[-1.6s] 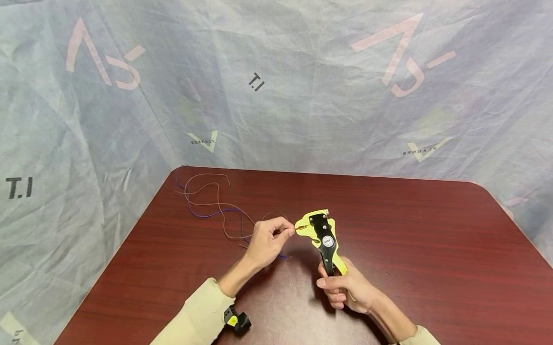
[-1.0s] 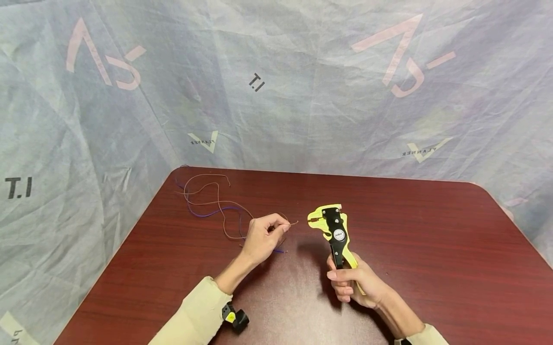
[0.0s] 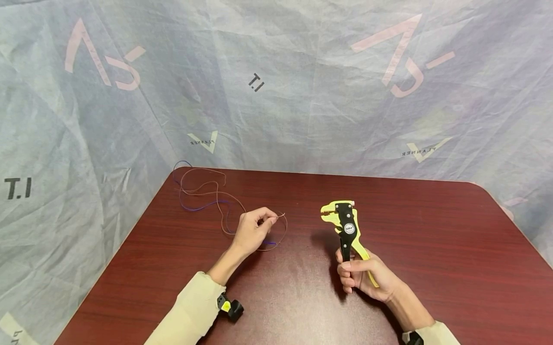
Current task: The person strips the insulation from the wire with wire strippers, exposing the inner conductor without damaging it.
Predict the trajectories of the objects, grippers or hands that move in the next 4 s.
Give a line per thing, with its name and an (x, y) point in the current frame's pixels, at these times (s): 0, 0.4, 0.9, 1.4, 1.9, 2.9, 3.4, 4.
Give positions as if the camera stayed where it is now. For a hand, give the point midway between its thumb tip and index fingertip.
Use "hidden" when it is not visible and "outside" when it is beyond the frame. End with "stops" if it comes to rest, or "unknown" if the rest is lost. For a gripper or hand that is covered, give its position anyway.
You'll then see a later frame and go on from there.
left hand: (278, 220) (280, 223) (280, 224) (284, 222) (279, 215) (264, 198) (271, 209) (276, 215)

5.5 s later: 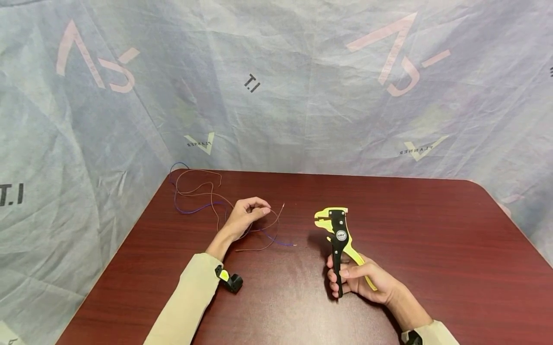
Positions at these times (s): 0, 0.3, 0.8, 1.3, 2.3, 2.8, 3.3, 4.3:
left hand: (270, 210) (272, 211) (264, 210) (272, 213) (272, 212) (274, 214) (273, 214) (275, 223)

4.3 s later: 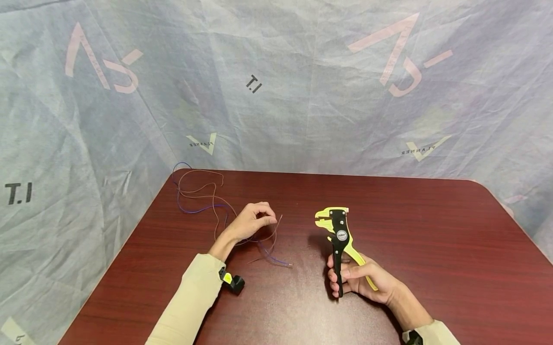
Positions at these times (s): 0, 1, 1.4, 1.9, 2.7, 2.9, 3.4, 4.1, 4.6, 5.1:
left hand: (276, 222) (273, 216) (277, 217) (280, 223) (280, 225) (279, 225) (281, 221) (286, 222) (287, 236) (286, 229)

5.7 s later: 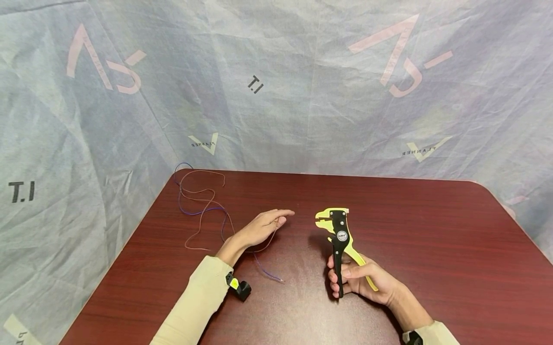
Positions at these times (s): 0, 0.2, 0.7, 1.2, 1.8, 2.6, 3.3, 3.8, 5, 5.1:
yellow and black wire stripper: (341, 241) (341, 239) (341, 240) (342, 240) (344, 237) (336, 231) (335, 231) (334, 233) (332, 237) (331, 237)
left hand: (291, 216) (291, 216) (288, 216) (293, 219) (290, 220) (291, 210) (291, 209) (295, 214) (301, 219) (301, 220)
right hand: (338, 272) (338, 272) (338, 272) (338, 272) (339, 270) (331, 265) (328, 266) (327, 269) (325, 273) (325, 274)

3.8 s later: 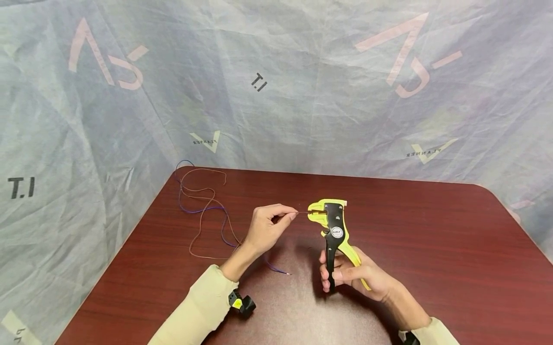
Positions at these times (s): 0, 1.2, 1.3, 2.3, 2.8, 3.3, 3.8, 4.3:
left hand: (298, 214) (303, 220) (304, 221) (304, 223) stops

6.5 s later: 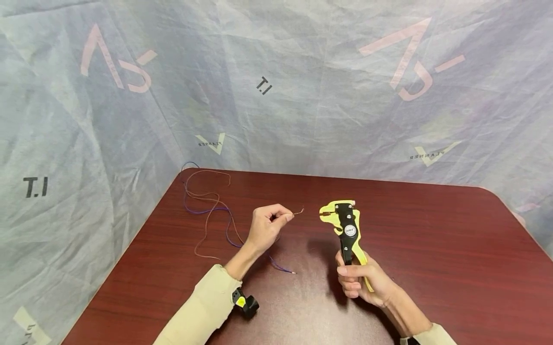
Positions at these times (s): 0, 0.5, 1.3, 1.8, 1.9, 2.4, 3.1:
yellow and black wire stripper: (349, 234) (345, 236) (365, 229) (369, 227) (368, 228) (370, 231) hidden
left hand: (294, 219) (290, 216) (285, 220) (282, 218) (283, 220) (287, 228) unknown
right hand: (341, 272) (340, 273) (352, 258) (358, 252) (360, 251) (364, 251) unknown

